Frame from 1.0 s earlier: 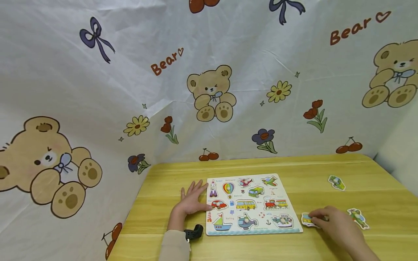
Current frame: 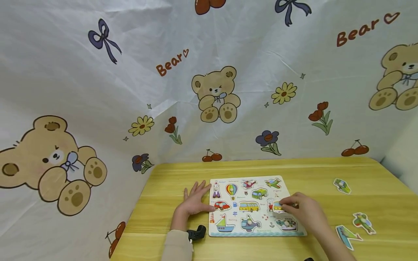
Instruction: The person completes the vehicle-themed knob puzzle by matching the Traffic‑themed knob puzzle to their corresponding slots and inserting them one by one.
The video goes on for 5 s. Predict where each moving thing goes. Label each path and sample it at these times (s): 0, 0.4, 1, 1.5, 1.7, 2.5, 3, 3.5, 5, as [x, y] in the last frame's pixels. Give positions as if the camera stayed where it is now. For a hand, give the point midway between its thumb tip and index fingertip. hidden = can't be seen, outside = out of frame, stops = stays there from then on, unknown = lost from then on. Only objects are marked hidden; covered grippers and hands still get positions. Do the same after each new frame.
yellow bus puzzle piece: [280, 207] [264, 205] [247, 207] stops
right hand: [284, 208] [266, 204] [250, 205] [248, 207] [249, 208] [250, 208] [249, 206] [260, 198] [334, 183]

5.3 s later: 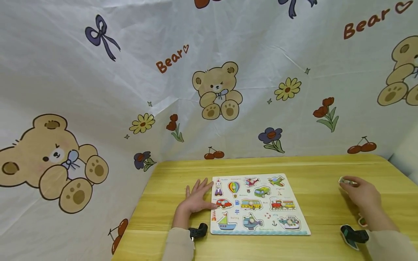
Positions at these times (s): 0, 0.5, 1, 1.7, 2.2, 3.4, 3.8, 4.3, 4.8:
green van puzzle piece: [346, 182] [346, 182] [343, 183] [341, 184] [332, 183] [293, 179] [283, 181] [273, 186] [263, 191]
right hand: [348, 180] [351, 181] [349, 183] [347, 184] [339, 182] [299, 180] [289, 182] [277, 187] [267, 192]

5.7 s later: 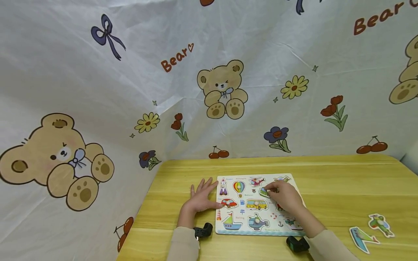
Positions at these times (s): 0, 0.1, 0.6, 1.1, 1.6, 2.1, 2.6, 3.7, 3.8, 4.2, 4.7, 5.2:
right hand: [270, 193] [270, 193] [269, 193] [269, 193] [271, 192] [280, 189] [299, 191] [340, 202] [344, 203] [360, 208] [380, 218] [379, 220]

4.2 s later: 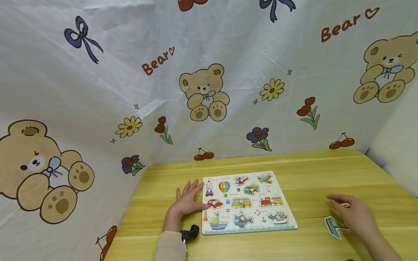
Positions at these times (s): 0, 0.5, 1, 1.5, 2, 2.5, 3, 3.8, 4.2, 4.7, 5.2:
green airplane puzzle piece: [350, 212] [350, 212] [349, 212] [347, 212] [347, 212] [343, 210] [332, 203] [310, 193] [299, 188] [284, 184] [275, 181]
right hand: [333, 199] [350, 207] [349, 208] [347, 208] [348, 209] [344, 207] [333, 200] [312, 191] [303, 186] [288, 182] [279, 180]

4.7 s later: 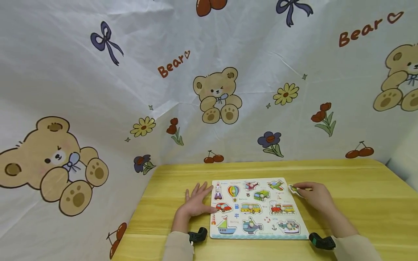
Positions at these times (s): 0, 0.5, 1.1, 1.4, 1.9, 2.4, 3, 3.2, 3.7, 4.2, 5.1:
green airplane puzzle piece: [296, 191] [286, 187] [276, 186] stops
right hand: [300, 189] [290, 187] [280, 185] [278, 185] [278, 185] [279, 183] [285, 180] [287, 179] [304, 180] [328, 186] [348, 212]

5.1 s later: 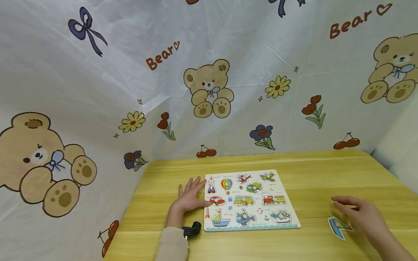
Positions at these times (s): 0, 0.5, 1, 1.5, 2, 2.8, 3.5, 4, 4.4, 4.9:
sailboat puzzle piece: [339, 227] [339, 227] [339, 227] [339, 228] [339, 227] [338, 219] [312, 206] [281, 203] [259, 207] [241, 211]
right hand: [337, 202] [341, 215] [337, 221] [336, 222] [337, 222] [336, 214] [313, 204] [282, 203] [261, 207] [243, 210]

